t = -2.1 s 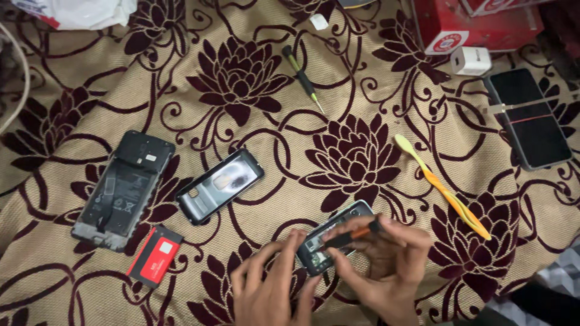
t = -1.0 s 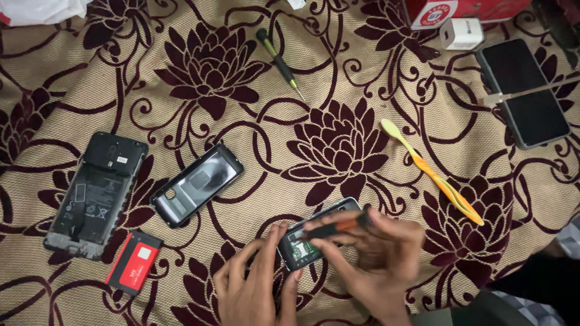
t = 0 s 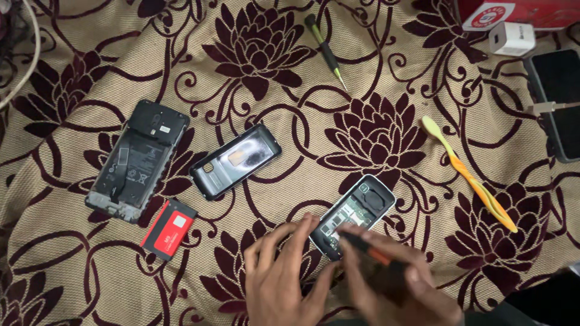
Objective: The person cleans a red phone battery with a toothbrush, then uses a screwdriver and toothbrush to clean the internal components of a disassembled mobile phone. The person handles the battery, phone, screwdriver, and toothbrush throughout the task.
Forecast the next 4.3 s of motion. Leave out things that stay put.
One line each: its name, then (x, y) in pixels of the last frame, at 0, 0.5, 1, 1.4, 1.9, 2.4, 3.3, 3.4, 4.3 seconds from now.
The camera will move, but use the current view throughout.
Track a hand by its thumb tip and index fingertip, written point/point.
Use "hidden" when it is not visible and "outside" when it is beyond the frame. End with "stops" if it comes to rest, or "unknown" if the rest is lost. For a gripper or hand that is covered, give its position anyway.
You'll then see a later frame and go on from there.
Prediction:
small phone with exposed green circuit board: (352, 216) (352, 217) (353, 219) (357, 221) (355, 224) (358, 224) (359, 226) (362, 226) (365, 230)
orange and black screwdriver: (373, 253) (374, 227) (439, 220) (408, 224) (409, 237) (429, 237) (416, 241) (418, 240) (469, 241)
left hand: (332, 260)/(303, 215) (332, 264)/(304, 218) (335, 262)/(309, 220) (348, 271)/(320, 237) (345, 270)/(318, 235) (344, 271)/(327, 244) (343, 277)/(335, 272) (343, 277)/(335, 275) (338, 275)/(328, 265)
right hand: (358, 279)/(386, 261) (352, 239)/(420, 226) (403, 217)/(480, 222) (382, 220)/(415, 203) (382, 227)/(448, 245) (405, 244)/(469, 240) (401, 265)/(443, 241) (406, 263)/(448, 237) (440, 250)/(486, 217)

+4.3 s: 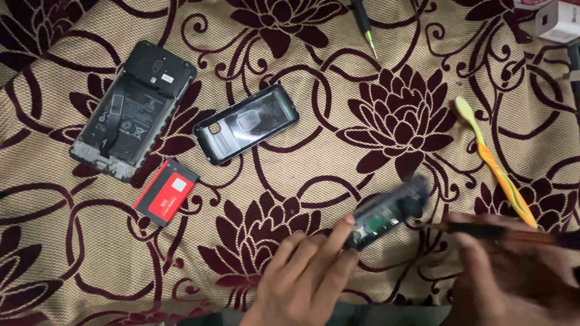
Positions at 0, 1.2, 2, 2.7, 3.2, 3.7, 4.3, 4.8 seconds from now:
small phone with exposed green circuit board: (385, 213) (369, 199) (356, 194) (352, 199) (349, 190) (361, 192) (368, 200) (368, 195)
orange and black screwdriver: (503, 235) (450, 139) stops
green and orange toothbrush: (493, 164) (447, 204) (376, 246) (402, 182) (426, 191) (404, 232) (389, 258) (419, 226)
left hand: (351, 257)/(342, 246) (329, 240)/(335, 218) (332, 237)/(313, 197) (332, 234)/(315, 193) (328, 234)/(310, 208) (337, 244)/(326, 244) (340, 238)/(320, 227) (339, 236)/(324, 232)
right hand: (460, 239)/(520, 210) (455, 222)/(440, 205) (404, 263)/(385, 237) (430, 199)/(403, 184) (440, 214)/(419, 194) (415, 262)/(409, 239) (409, 280)/(383, 250) (456, 251)/(433, 223)

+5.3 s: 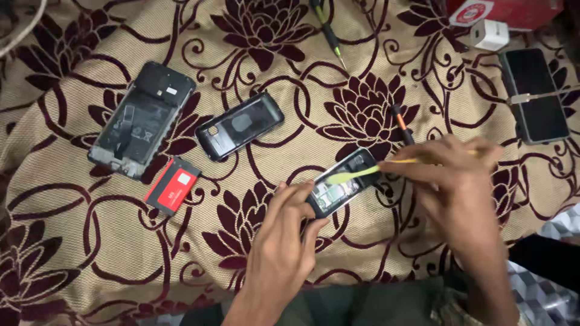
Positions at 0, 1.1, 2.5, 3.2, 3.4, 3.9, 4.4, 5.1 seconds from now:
small phone with exposed green circuit board: (343, 182) (344, 185) (348, 199) (363, 203) (361, 201) (359, 201) (364, 202) (363, 197)
green and orange toothbrush: (395, 164) (388, 188) (370, 238) (415, 208) (411, 214) (408, 223) (407, 217) (430, 199)
left hand: (322, 222)/(309, 215) (326, 221)/(312, 200) (351, 244)/(344, 215) (350, 231)/(348, 180) (348, 230)/(342, 183) (350, 229)/(341, 183) (341, 226)/(345, 182) (353, 221)/(347, 179)
right hand: (414, 188)/(383, 173) (416, 187)/(380, 185) (395, 270)/(379, 236) (447, 232)/(420, 208) (427, 239)/(405, 220) (432, 236)/(406, 217) (432, 231)/(409, 213) (460, 227)/(445, 212)

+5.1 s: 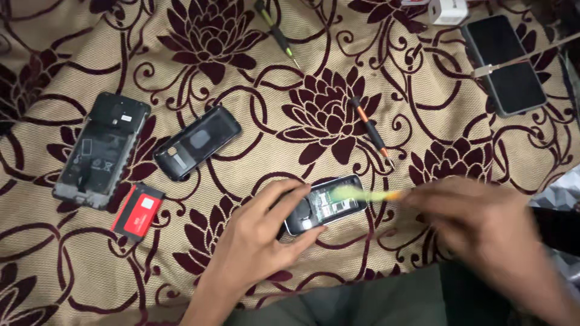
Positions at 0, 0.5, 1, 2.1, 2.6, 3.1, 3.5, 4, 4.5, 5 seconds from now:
small phone with exposed green circuit board: (324, 205) (326, 205) (322, 210) (312, 202) (319, 200) (313, 201) (315, 197) (319, 201) (327, 204) (323, 208)
green and orange toothbrush: (401, 196) (394, 191) (386, 175) (387, 197) (377, 200) (381, 195) (392, 176) (388, 190) (378, 188) (364, 216)
left hand: (318, 231)/(305, 189) (318, 233)/(306, 190) (319, 237)/(300, 193) (306, 222)/(302, 195) (306, 218)/(305, 196) (303, 220)/(303, 195) (310, 222)/(297, 189) (320, 226)/(296, 191) (321, 231)/(310, 204) (321, 231)/(305, 204)
right hand: (434, 220)/(417, 207) (408, 211)/(390, 194) (396, 187)/(386, 180) (387, 204)/(378, 189) (387, 204)/(363, 193) (395, 209)/(372, 196) (389, 189)/(373, 183) (387, 198)/(376, 188) (385, 197)/(362, 199) (370, 223)/(358, 217)

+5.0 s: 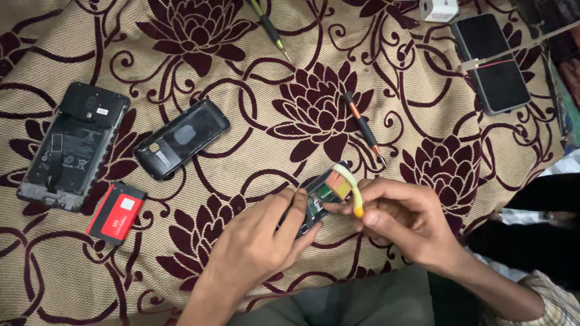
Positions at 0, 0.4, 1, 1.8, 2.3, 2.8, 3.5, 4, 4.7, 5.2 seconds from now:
small phone with exposed green circuit board: (316, 200) (317, 198) (318, 199) (320, 198) (317, 197) (319, 196) (318, 200) (315, 200) (300, 180) (307, 187)
orange and black screwdriver: (363, 128) (363, 128) (363, 128) (363, 128) (363, 128) (363, 128) (363, 128) (363, 128) (363, 128) (383, 156)
green and orange toothbrush: (358, 207) (359, 208) (358, 210) (351, 217) (346, 228) (375, 181) (363, 258) (358, 244) (384, 98) (375, 107)
left hand: (314, 223)/(298, 196) (314, 222)/(298, 194) (315, 223)/(298, 194) (314, 222)/(297, 194) (310, 219)/(297, 194) (315, 223)/(296, 196) (312, 227)/(304, 184) (308, 225)/(301, 181) (303, 210)/(279, 172) (301, 216)/(285, 175)
right hand: (364, 215)/(351, 208) (367, 217)/(354, 210) (366, 218)/(353, 209) (357, 224)/(347, 211) (353, 233)/(344, 219) (383, 196)/(365, 195) (338, 303)/(365, 249) (336, 294)/(360, 240) (388, 125)/(391, 91) (358, 172)/(360, 148)

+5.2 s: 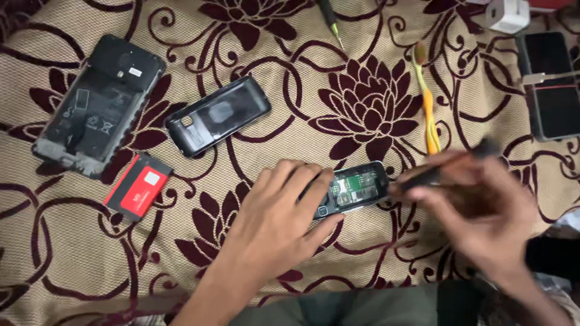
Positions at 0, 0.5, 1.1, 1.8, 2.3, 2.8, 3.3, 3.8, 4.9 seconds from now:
orange and black screwdriver: (442, 169) (399, 186) (394, 201) (408, 202) (410, 207) (409, 217) (405, 229) (416, 191) (409, 167)
right hand: (410, 182)/(415, 156) (380, 206)/(400, 175) (366, 210)/(381, 184) (376, 211)/(401, 179) (374, 211)/(401, 187) (377, 218)/(394, 201) (374, 222)/(390, 208) (386, 197)/(408, 179) (390, 179)/(401, 157)

